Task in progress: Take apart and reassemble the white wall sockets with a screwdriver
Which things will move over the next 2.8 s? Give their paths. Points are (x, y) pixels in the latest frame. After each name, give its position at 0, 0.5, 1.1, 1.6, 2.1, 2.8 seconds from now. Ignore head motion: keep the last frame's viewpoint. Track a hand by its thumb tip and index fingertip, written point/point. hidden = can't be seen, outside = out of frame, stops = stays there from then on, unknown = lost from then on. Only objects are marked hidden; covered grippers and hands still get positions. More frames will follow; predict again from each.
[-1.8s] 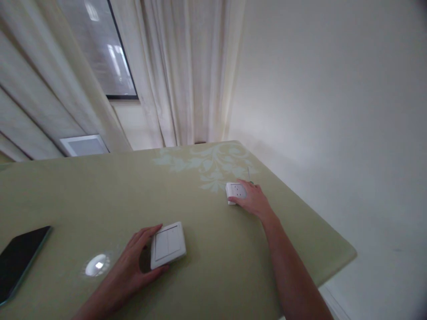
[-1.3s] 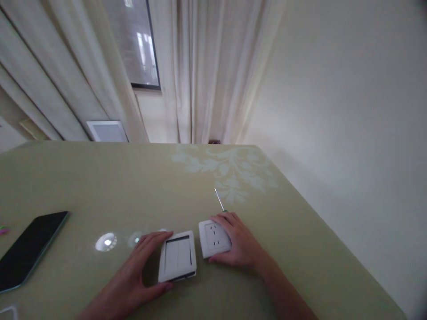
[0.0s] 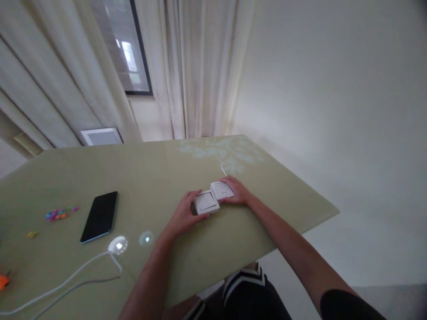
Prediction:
white wall switch box: (206, 203) (201, 202) (197, 200) stops
left hand: (208, 214)/(203, 192) (206, 210)/(198, 191) (204, 209)/(194, 190) (205, 208)/(196, 193) (204, 208)/(195, 192) (205, 208)/(194, 188)

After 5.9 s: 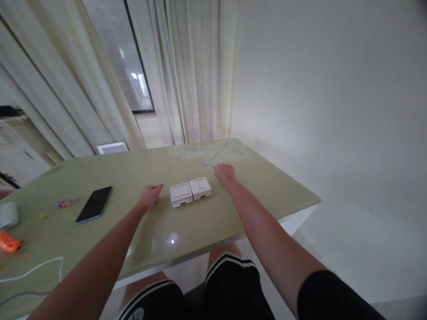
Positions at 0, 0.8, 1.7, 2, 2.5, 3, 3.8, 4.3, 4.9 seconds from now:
white wall switch box: (181, 194) (181, 199) (181, 196) (182, 198) (206, 183) (224, 177) stops
white wall socket box: (200, 188) (200, 188) (200, 187) (200, 187) (223, 179) (238, 172) stops
green-handled screwdriver: (216, 167) (220, 167) (210, 179) (208, 183) (228, 169) (251, 151) (197, 192) (196, 187) (200, 182)
left hand: (164, 184)/(161, 184) (184, 203)/(183, 186) (182, 199)/(181, 184) (182, 205)/(181, 184) (209, 191)/(201, 179) (223, 186)/(212, 170) (189, 183)/(178, 194) (161, 174)/(154, 188) (188, 181)/(190, 180)

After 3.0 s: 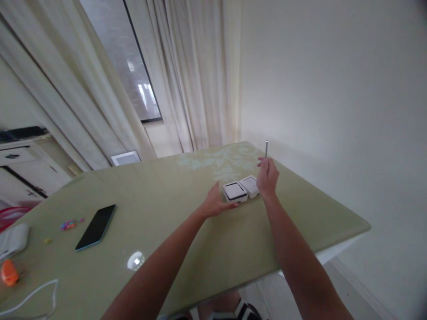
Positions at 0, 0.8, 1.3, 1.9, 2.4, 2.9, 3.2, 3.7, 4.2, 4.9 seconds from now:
white wall switch box: (234, 192) (235, 192) (235, 192) (235, 192) (235, 192) (235, 192) (235, 192) (235, 192) (233, 194) (199, 210)
white wall socket box: (251, 186) (251, 186) (251, 186) (251, 186) (251, 186) (251, 186) (251, 186) (251, 186) (250, 187) (220, 204)
green-handled screwdriver: (266, 160) (203, 214) (201, 207) (206, 202) (197, 199) (211, 202) (220, 205) (274, 185) (262, 177) (248, 205)
white square cover frame: hidden hidden hidden hidden hidden hidden hidden hidden (233, 191) (192, 201)
white square cover frame: hidden hidden hidden hidden hidden hidden hidden hidden (250, 186) (220, 203)
left hand: (233, 204)/(220, 183) (193, 203)/(181, 217) (162, 194)/(154, 210) (192, 201)/(194, 198) (191, 203)/(190, 203) (195, 208)/(190, 193) (193, 206)/(192, 196) (215, 205)/(213, 197) (235, 200)/(226, 186) (192, 209)/(190, 195)
right hand: (263, 160)/(256, 160) (201, 195)/(200, 214) (203, 195)/(200, 195) (193, 206)/(196, 207) (202, 194)/(200, 193) unknown

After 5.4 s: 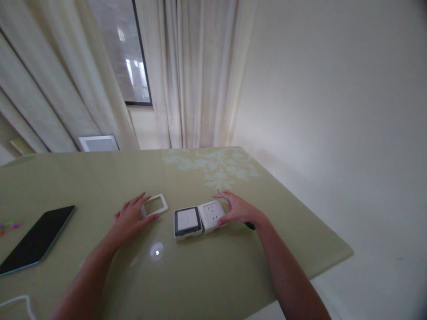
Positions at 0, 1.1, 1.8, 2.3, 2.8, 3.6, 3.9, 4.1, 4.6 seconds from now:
white wall switch box: (187, 222) (182, 225) (181, 222) (180, 222) (179, 226) stops
green-handled screwdriver: (240, 215) (234, 202) (238, 212) (231, 221) (231, 223) (231, 223) (230, 224) (232, 224) (232, 200)
white square cover frame: hidden (153, 207) (153, 207) (153, 207) (153, 207) (153, 207) (153, 207) (153, 207) (142, 200)
white square cover frame: (211, 213) (219, 196) (224, 197) stops
right hand: (217, 226)/(212, 197) (215, 208)/(221, 189) (218, 191)/(218, 192) (204, 221)/(205, 205) (202, 222)/(204, 208) (202, 222)/(204, 209) (202, 222)/(203, 209) (205, 216)/(206, 206) (223, 189)/(222, 198)

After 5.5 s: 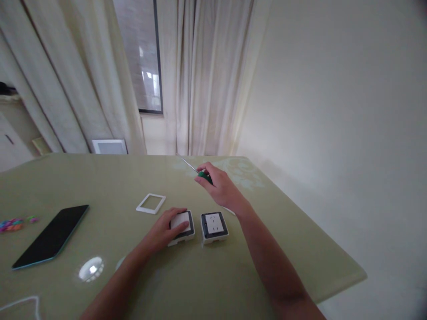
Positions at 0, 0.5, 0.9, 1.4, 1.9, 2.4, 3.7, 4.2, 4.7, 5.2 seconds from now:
green-handled screwdriver: (201, 173) (217, 176) (199, 192) (206, 186) (219, 186) (201, 193) (202, 192) (199, 198) (208, 204) (212, 222)
left hand: (186, 221)/(187, 211) (187, 242)/(187, 210) (190, 238)/(190, 214) (186, 233)/(188, 207) (188, 224)/(184, 200) (184, 233)/(184, 206) (191, 237)/(190, 211) (189, 234)/(188, 215) (183, 234)/(190, 218) (184, 220)/(189, 220)
right hand: (197, 178)/(197, 175) (207, 178)/(214, 167) (194, 189)/(198, 184) (201, 183)/(204, 180) (213, 181)/(218, 178) (196, 192)/(196, 187) (199, 191)/(198, 185) (199, 195)/(199, 192) (205, 201)/(204, 201) (214, 229)/(211, 226)

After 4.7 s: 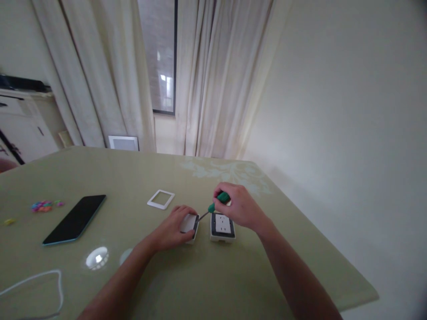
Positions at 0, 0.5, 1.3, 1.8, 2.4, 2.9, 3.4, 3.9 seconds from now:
green-handled screwdriver: (217, 204) (219, 222) (217, 222) (217, 222) (215, 224) stops
left hand: (190, 231)/(197, 216) (191, 218)/(196, 218) (192, 214)/(195, 218) stops
right hand: (214, 201)/(213, 201) (221, 229)/(218, 226) (217, 229)/(212, 228) (218, 228)/(216, 226) (214, 231)/(216, 229) (213, 234)/(215, 232) (221, 225)/(214, 221) (212, 232)/(213, 232)

